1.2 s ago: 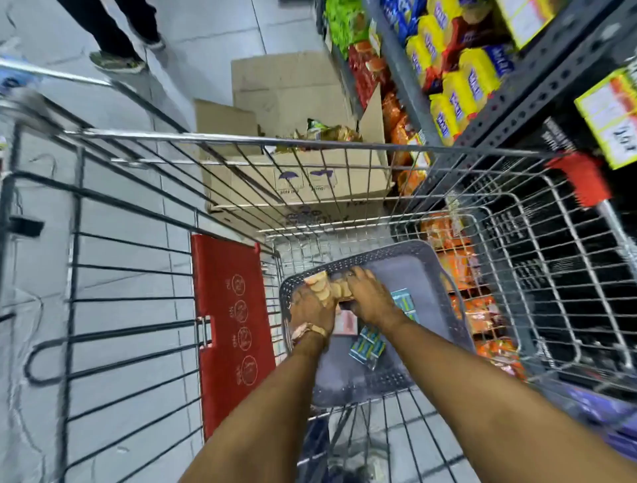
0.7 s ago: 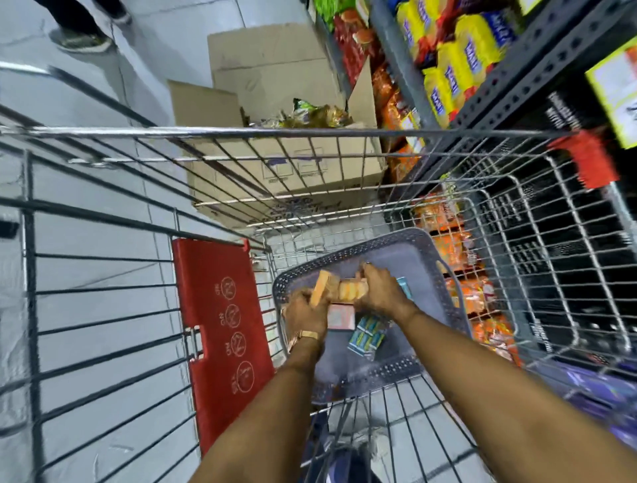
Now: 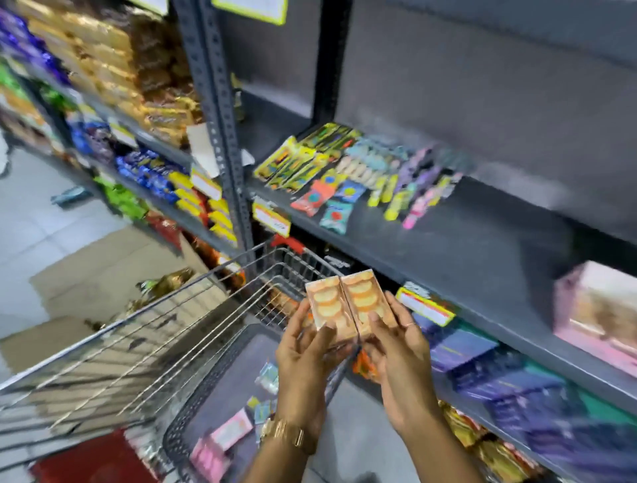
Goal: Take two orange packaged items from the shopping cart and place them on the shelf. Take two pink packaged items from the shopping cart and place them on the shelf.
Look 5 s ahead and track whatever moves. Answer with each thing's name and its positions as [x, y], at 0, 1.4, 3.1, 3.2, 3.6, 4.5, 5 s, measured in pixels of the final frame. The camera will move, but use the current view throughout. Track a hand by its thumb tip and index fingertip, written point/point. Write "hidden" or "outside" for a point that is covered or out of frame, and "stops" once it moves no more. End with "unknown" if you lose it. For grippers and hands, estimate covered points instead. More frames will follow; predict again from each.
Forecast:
orange packaged box: [330, 309] [624, 302] hidden hidden hidden [614, 312] [614, 312]
orange packaged box: [367, 302] outside hidden hidden hidden outside outside
pink packaged box: [209, 459] hidden [184, 449] [192, 436] [220, 346] [613, 308] [611, 291]
pink packaged box: [231, 430] hidden [220, 427] [222, 402] [254, 333] outside outside
left hand: [331, 329]/[319, 299] outside [213, 448]/[211, 444] [215, 439]/[214, 440] [240, 364]/[228, 362] [626, 337]/[617, 303] [598, 309]/[624, 281]
right hand: [370, 317]/[378, 292] outside [233, 426]/[229, 403] [227, 405]/[236, 396] [272, 333]/[254, 338] outside outside

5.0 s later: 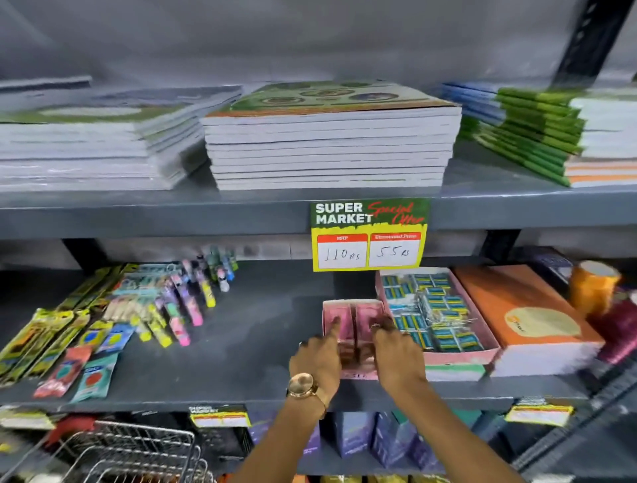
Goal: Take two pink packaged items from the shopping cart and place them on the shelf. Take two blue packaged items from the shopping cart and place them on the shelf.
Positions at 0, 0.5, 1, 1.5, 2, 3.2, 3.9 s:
pink packaged box: [369, 321] [358, 324] hidden hidden hidden [331, 352] hidden
blue striped packet: outside outside outside outside outside [162, 442] [404, 307]
blue striped packet: outside outside outside outside outside [243, 400] [453, 326]
left hand: [329, 346]/[339, 311] [316, 360]/[303, 311] outside outside outside [138, 470]/[134, 457] [411, 318]/[404, 298]
right hand: [386, 342]/[378, 337] [342, 350]/[334, 329] outside outside outside [243, 411]/[237, 398] [475, 325]/[476, 325]

